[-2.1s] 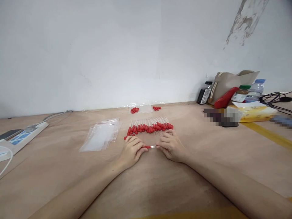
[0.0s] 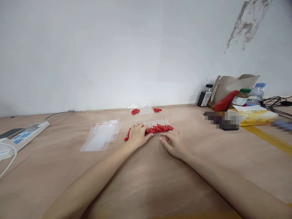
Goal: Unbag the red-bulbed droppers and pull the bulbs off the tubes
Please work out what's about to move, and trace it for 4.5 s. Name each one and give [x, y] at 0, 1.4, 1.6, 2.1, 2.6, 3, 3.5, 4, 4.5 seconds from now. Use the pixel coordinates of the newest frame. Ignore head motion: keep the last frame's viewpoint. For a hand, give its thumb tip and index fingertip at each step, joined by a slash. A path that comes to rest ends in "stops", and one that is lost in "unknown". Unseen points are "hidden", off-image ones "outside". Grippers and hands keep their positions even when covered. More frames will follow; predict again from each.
red rubber bulb: hidden [146, 146] [147, 148] [147, 150] [149, 152] [148, 152] [148, 153] [125, 133] [127, 136]
clear dropper tube: hidden [155, 146] [154, 147] [154, 150] [155, 152] [155, 153] [155, 153] [163, 133] [162, 136]
left hand: [153, 134]/[147, 133] [145, 152]/[148, 143] [147, 150]/[150, 146] [146, 149]/[147, 151] [145, 151]/[148, 153] [144, 152]/[148, 154] [143, 152]/[147, 153] [126, 135]/[128, 130] [129, 137]/[128, 136]
right hand: [161, 139]/[160, 136] [159, 147]/[155, 145] [158, 147]/[155, 146] [158, 150]/[157, 150] [159, 152]/[158, 151] [159, 153]/[159, 152] [161, 153]/[160, 152] [168, 136]/[164, 134] [165, 137]/[162, 137]

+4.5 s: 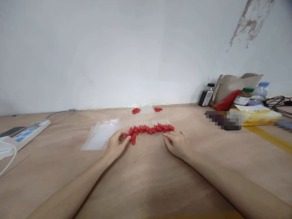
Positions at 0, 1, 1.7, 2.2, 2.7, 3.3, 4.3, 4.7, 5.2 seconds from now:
red rubber bulb: hidden [131, 129] [128, 122] [145, 144] [146, 146] [147, 152] [125, 134] [124, 136] hidden
clear dropper tube: hidden [132, 123] [130, 114] [154, 143] [154, 147] [154, 151] [161, 137] hidden hidden
left hand: [129, 136]/[128, 135] [133, 130]/[129, 133] [129, 126]/[127, 127] [141, 146]/[142, 149] [146, 149]/[149, 143] [145, 152]/[147, 155] [126, 134]/[124, 135] [124, 133]/[123, 132] [129, 130]/[127, 131]
right hand: [166, 137]/[163, 136] [169, 135]/[168, 135] [165, 135]/[165, 132] [161, 149]/[157, 140] [158, 147]/[156, 146] [160, 151]/[156, 151] [166, 140]/[162, 138] [163, 143]/[161, 140] [167, 138]/[163, 135]

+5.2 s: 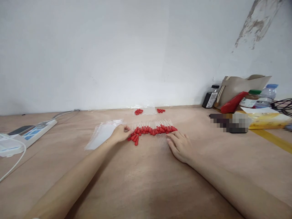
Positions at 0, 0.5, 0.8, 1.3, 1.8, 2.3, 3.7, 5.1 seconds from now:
red rubber bulb: hidden hidden [126, 124] [145, 150] [150, 149] [151, 151] [128, 132] hidden
clear dropper tube: hidden hidden [133, 119] [154, 150] [156, 149] [157, 151] [168, 138] hidden
pile of loose red bulbs: [134, 139] [134, 139] [134, 139] [134, 139] [134, 139] [134, 139] [134, 139] [127, 137]
left hand: [132, 130]/[130, 132] [133, 125]/[130, 129] [131, 121]/[131, 122] [149, 152]/[148, 148] [151, 152]/[153, 148] [150, 153]/[151, 153] [129, 134]/[128, 132] [129, 137]/[129, 135]
right hand: [170, 140]/[166, 136] [169, 139]/[167, 136] [172, 137]/[171, 128] [160, 154]/[157, 149] [162, 149]/[160, 150] [163, 151]/[161, 152] [172, 140]/[167, 139] [169, 141]/[168, 141]

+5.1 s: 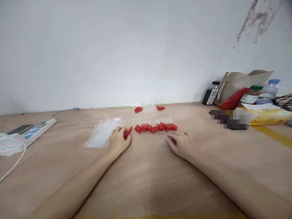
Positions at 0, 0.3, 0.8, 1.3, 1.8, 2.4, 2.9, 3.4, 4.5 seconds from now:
red rubber bulb: [130, 130] [130, 130] [130, 130] [130, 129] [127, 124] [146, 142] [150, 147] [150, 149] [122, 127]
clear dropper tube: [133, 123] [133, 123] [133, 123] [132, 123] [126, 116] [156, 142] [156, 147] [157, 149] [169, 136]
left hand: [129, 135]/[128, 133] [130, 135]/[127, 129] [117, 125]/[118, 125] [132, 126]/[128, 131] [128, 121]/[126, 125] [146, 143]/[149, 142] [151, 150]/[152, 146] [149, 150]/[148, 152] [123, 128]/[120, 127]
right hand: [169, 138]/[168, 138] [169, 138]/[168, 137] [170, 138]/[168, 138] [170, 137]/[169, 138] [170, 137]/[168, 138] [165, 143]/[161, 136] [160, 147]/[158, 147] [161, 149]/[160, 149] [173, 138]/[170, 135]

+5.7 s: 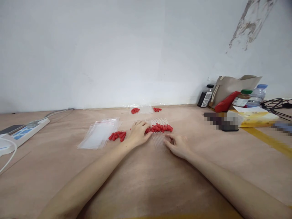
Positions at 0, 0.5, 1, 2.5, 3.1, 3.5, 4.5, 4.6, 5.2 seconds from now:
red rubber bulb: hidden hidden [155, 127] [146, 146] [147, 152] [130, 137] [109, 130] [111, 130] hidden
clear dropper tube: hidden hidden hidden [155, 145] [155, 151] [164, 137] [164, 138] [163, 138] hidden
left hand: [152, 132]/[151, 129] [159, 131]/[158, 126] [156, 127]/[158, 126] [148, 149]/[151, 145] [147, 152]/[149, 154] [132, 138]/[134, 137] [116, 130]/[113, 131] [116, 129]/[113, 133] [151, 156]/[155, 144]
right hand: [165, 140]/[165, 139] [172, 159]/[165, 142] [167, 155]/[164, 141] [159, 147]/[157, 146] [160, 151]/[159, 152] [169, 138]/[167, 138] [166, 140]/[164, 139] [166, 141]/[164, 140] [162, 140]/[165, 143]

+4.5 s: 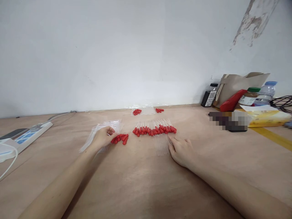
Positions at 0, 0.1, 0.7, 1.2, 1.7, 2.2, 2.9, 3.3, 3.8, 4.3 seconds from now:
red rubber bulb: hidden hidden hidden hidden [152, 125] [149, 147] [150, 154] [126, 129] [118, 130] [119, 131]
clear dropper tube: hidden hidden hidden hidden hidden [158, 148] [157, 154] [171, 136] [168, 141] [167, 144]
left hand: [118, 133]/[115, 134] [118, 131]/[115, 135] [155, 160]/[158, 147] [156, 139]/[154, 138] [154, 124]/[152, 127] [148, 148]/[146, 148] [151, 155]/[150, 154] [126, 130]/[129, 128] [120, 132]/[118, 130] [123, 126]/[122, 127]
right hand: [170, 142]/[168, 141] [170, 143]/[168, 142] [166, 143]/[169, 145] [166, 140]/[166, 139] [170, 136]/[169, 134] [162, 149]/[159, 144] [162, 153]/[162, 155] [173, 136]/[171, 136] [171, 143]/[168, 139] [167, 143]/[167, 140]

